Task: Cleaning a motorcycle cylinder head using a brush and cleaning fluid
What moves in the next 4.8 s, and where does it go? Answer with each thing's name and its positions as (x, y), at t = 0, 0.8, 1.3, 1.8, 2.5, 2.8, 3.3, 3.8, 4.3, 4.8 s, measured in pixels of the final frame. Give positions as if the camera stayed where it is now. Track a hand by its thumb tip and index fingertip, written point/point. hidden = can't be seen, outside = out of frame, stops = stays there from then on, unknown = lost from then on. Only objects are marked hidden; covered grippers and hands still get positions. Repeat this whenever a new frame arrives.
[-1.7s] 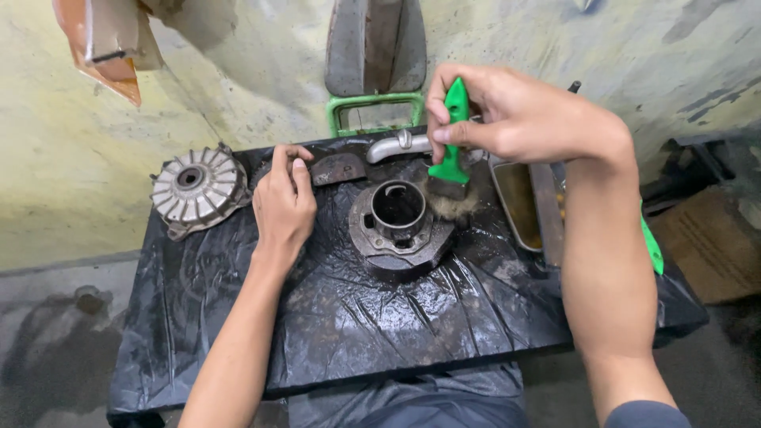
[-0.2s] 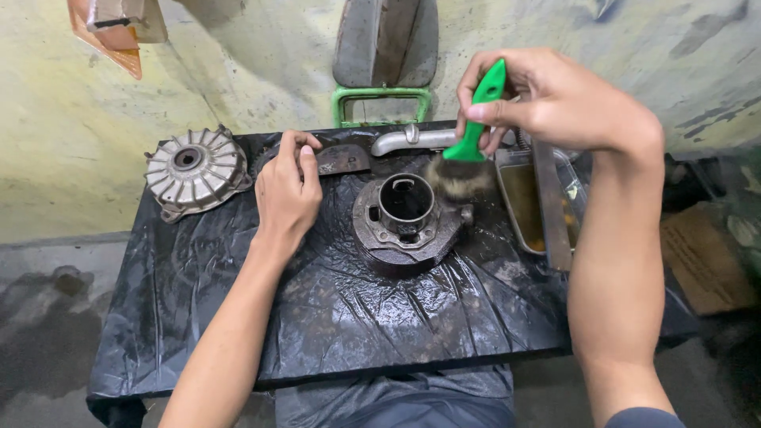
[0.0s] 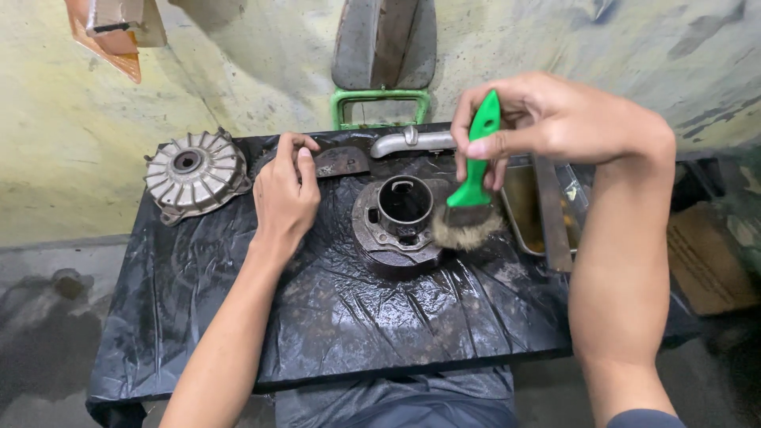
green-handled paintbrush: (476, 176) (472, 155) (467, 150) (462, 152) (456, 137) (465, 194) (456, 141) (466, 152) (455, 149) (459, 145)
right hand: (467, 154)/(461, 157) (458, 129)/(460, 127) (459, 130)/(458, 132) (456, 145)/(460, 151) (449, 125)/(450, 123) (458, 183)/(458, 190) (445, 132)/(446, 129) (456, 139)/(459, 143) (447, 143)/(445, 140) (451, 139)/(449, 141)

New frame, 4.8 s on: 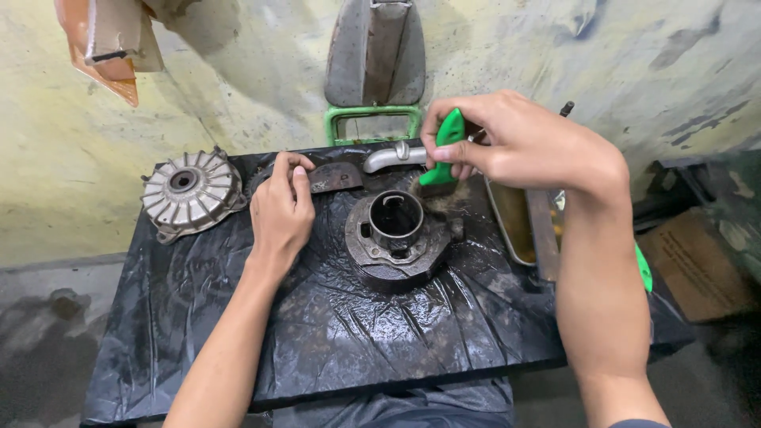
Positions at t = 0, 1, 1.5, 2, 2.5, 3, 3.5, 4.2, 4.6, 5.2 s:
green-handled paintbrush: (444, 162) (451, 169) (448, 166) (447, 166) (451, 197) (453, 193) (449, 164) (442, 219) (446, 204) (438, 218)
right hand: (436, 156)/(434, 158) (442, 161)/(442, 167) (439, 159)/(436, 159) (434, 160)/(437, 161) (441, 184)/(443, 190) (442, 180)/(447, 186) (436, 160)/(440, 157) (431, 217)/(426, 215) (429, 197)/(432, 202) (420, 204)/(422, 200)

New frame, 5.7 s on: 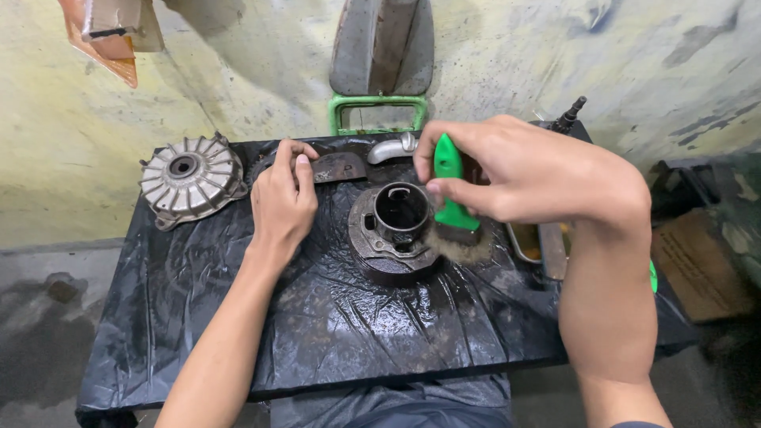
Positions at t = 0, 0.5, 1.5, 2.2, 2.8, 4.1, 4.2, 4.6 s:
green-handled paintbrush: (452, 202) (464, 180) (448, 209) (444, 216) (458, 188) (448, 203) (460, 186) (454, 179)
right hand: (436, 186)/(432, 183) (450, 164)/(435, 157) (430, 194)/(425, 191) (420, 201)/(417, 195) (445, 173)/(431, 167) (428, 193)/(426, 191) (447, 175)/(438, 171) (446, 185)/(438, 182)

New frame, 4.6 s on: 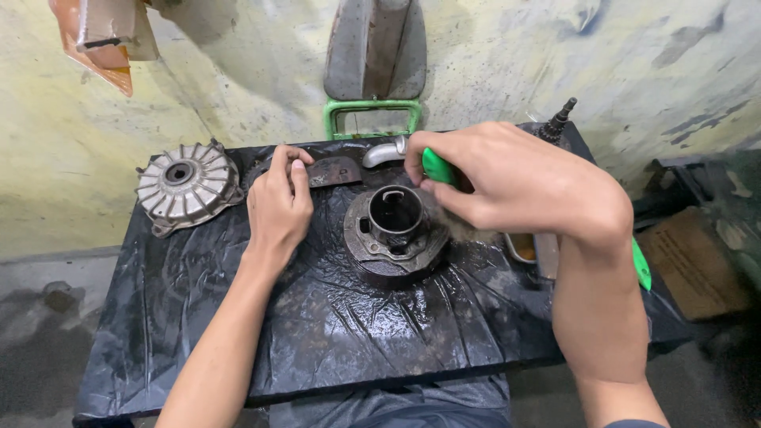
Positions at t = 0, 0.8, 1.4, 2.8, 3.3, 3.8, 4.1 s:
green-handled paintbrush: (445, 181) (438, 205) (431, 240) (430, 220) (432, 225) (450, 177) (442, 215)
right hand: (437, 187)/(429, 184) (418, 200)/(417, 196) (409, 240)/(399, 236) (412, 220)/(409, 214) (415, 232)/(411, 228) (442, 176)/(437, 176) (427, 211)/(420, 207)

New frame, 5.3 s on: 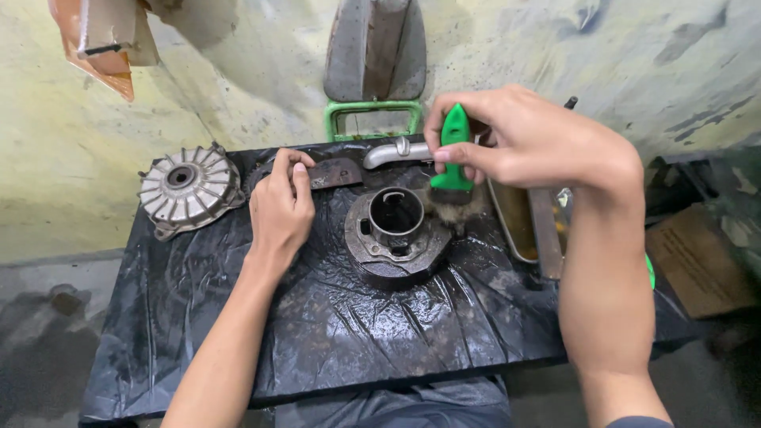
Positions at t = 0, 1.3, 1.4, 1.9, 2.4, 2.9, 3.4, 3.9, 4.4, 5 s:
green-handled paintbrush: (453, 165) (458, 168) (455, 138) (454, 186) (453, 200) (444, 222) (445, 220) (460, 167) (458, 147) (461, 170)
right hand: (438, 155)/(434, 151) (445, 150)/(446, 154) (442, 126)/(444, 127) (440, 176)/(436, 172) (445, 190)/(428, 193) (424, 222)/(420, 217) (427, 214)/(416, 214) (440, 151)/(436, 146) (440, 134)/(442, 129) (445, 153)/(441, 145)

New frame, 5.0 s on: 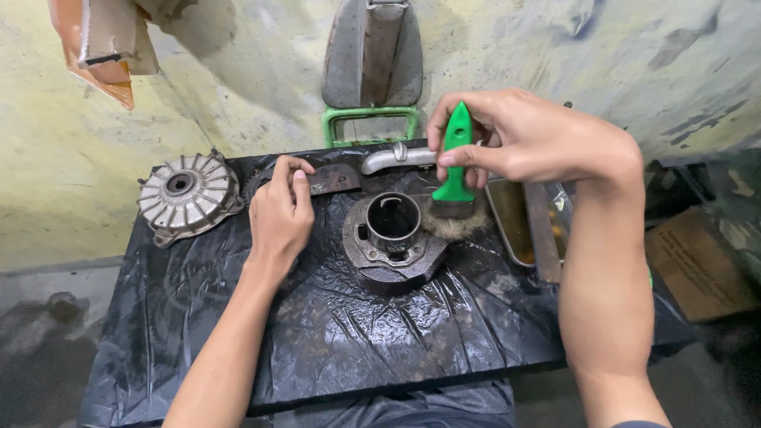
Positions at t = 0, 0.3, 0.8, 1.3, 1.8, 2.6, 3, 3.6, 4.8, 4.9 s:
green-handled paintbrush: (455, 175) (451, 168) (444, 159) (362, 172) (360, 217) (358, 216) (407, 233) (421, 224) (441, 185) (436, 207)
left hand: (299, 174)/(307, 173) (298, 174)/(308, 173) (300, 174)/(308, 175) (284, 170)/(293, 169) (287, 170)/(297, 168) stops
right hand: (439, 159)/(436, 151) (437, 144)/(432, 142) (427, 142)/(430, 137) (362, 167)/(356, 156) (366, 210)/(364, 197) (363, 205)/(359, 196) (400, 225)/(404, 220) (402, 217)/(402, 208) (414, 167)/(416, 161) (411, 193)/(404, 187)

